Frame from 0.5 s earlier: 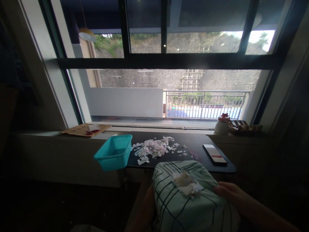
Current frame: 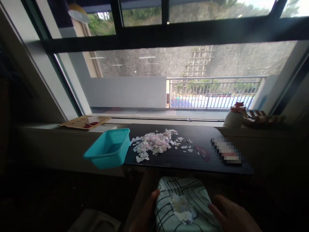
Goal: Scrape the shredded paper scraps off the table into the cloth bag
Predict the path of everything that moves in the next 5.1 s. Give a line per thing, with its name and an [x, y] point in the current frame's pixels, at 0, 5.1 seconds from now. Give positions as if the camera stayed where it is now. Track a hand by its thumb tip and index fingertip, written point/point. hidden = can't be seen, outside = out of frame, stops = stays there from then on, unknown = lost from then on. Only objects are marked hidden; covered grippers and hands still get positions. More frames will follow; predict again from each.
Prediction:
striped mint cloth bag: [185, 206] [204, 214]
teal plastic tub: [109, 148] [152, 199]
left hand: [159, 196]/[161, 192] [135, 193]/[134, 182]
right hand: [208, 204]/[210, 211] [213, 200]/[214, 208]

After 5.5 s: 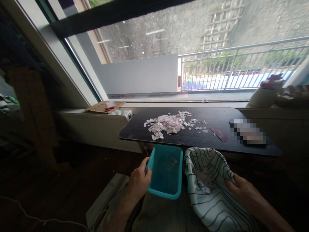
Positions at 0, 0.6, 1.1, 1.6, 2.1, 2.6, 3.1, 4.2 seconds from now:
striped mint cloth bag: [212, 187] [210, 184] [208, 185] [211, 188] [202, 182] [201, 176] [201, 178] [194, 171]
teal plastic tub: [165, 171] [166, 171] [168, 173] [166, 168] [161, 169] [163, 164] [163, 165] [156, 171]
left hand: [148, 166]/[150, 158] [147, 169]/[149, 159] [159, 173]/[158, 160] [187, 199]/[190, 192] [174, 199]/[182, 196] [180, 199]/[183, 186] [173, 189]/[184, 183] [178, 196]/[182, 183]
right hand: [226, 179]/[224, 184] [225, 177]/[223, 179] [220, 174]/[217, 174] [218, 169]/[218, 171] [215, 170]/[211, 167] [214, 163]/[214, 168] [208, 159]/[204, 154] [196, 185]/[188, 182]

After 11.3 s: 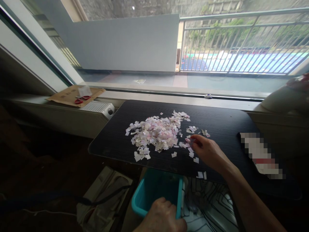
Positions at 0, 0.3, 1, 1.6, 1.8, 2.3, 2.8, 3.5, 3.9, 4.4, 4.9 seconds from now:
striped mint cloth bag: [207, 205] [207, 205] [208, 206] [208, 207] [209, 209] [208, 211] [206, 218] [200, 209] [204, 212] [205, 214] [201, 211]
teal plastic tub: [158, 193] [158, 193] [158, 192] [160, 192] [160, 192] [161, 192] [160, 192] [150, 191] [153, 191] [153, 193] [150, 192]
translucent pink protractor: [189, 141] [188, 143] [187, 152] [185, 157] [183, 160] [179, 162] [177, 172] [211, 161] [211, 169] [203, 177] [200, 166]
left hand: [189, 229]/[174, 230] [188, 229]/[175, 230] outside/[175, 230] outside outside/[177, 231] outside/[178, 231] outside/[178, 230] [167, 230]/[171, 228] [169, 230]/[176, 227] [169, 230]/[176, 225] [165, 228]/[173, 226]
right hand: [194, 144]/[189, 140] [193, 145]/[188, 141] [192, 151]/[186, 146] [193, 158]/[186, 154] [190, 159]/[183, 155] [187, 162]/[179, 157] [187, 172]/[178, 166] [219, 164]/[214, 153] [221, 176]/[212, 167] [212, 175]/[201, 170] [209, 163]/[199, 158]

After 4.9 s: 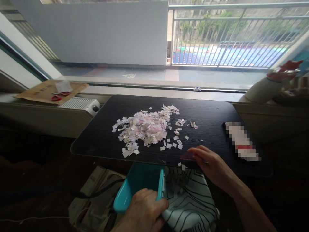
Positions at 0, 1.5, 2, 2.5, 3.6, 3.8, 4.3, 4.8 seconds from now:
translucent pink protractor: [187, 157] [196, 141] [188, 136] [194, 146] [181, 133] [179, 140] [170, 142] [179, 145]
right hand: [196, 153]/[187, 149] [206, 139]/[199, 133] [196, 137]/[188, 133] [200, 146]/[193, 141] [186, 135]/[179, 132] [186, 139]/[178, 136] [175, 142]/[167, 142] [186, 145]/[177, 144]

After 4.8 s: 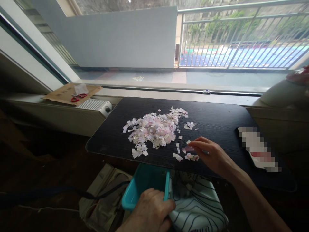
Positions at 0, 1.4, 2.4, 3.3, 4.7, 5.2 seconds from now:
striped mint cloth bag: [196, 201] [203, 205] [207, 208] [206, 210] [197, 204] [194, 205]
teal plastic tub: [147, 186] [152, 186] [160, 186] [159, 184] [148, 185] [144, 186]
translucent pink protractor: [189, 149] [192, 157] [181, 149] [176, 161] [200, 150] [194, 159]
left hand: [166, 218]/[168, 216] [170, 224]/[174, 220] [182, 226]/[179, 220] [180, 221]/[177, 217] [164, 215]/[171, 212] [162, 215]/[167, 212]
right hand: [196, 149]/[187, 148] [199, 157]/[192, 153] [188, 150]/[183, 146] [185, 161]/[178, 157] [208, 154]/[201, 145] [204, 161]/[196, 155]

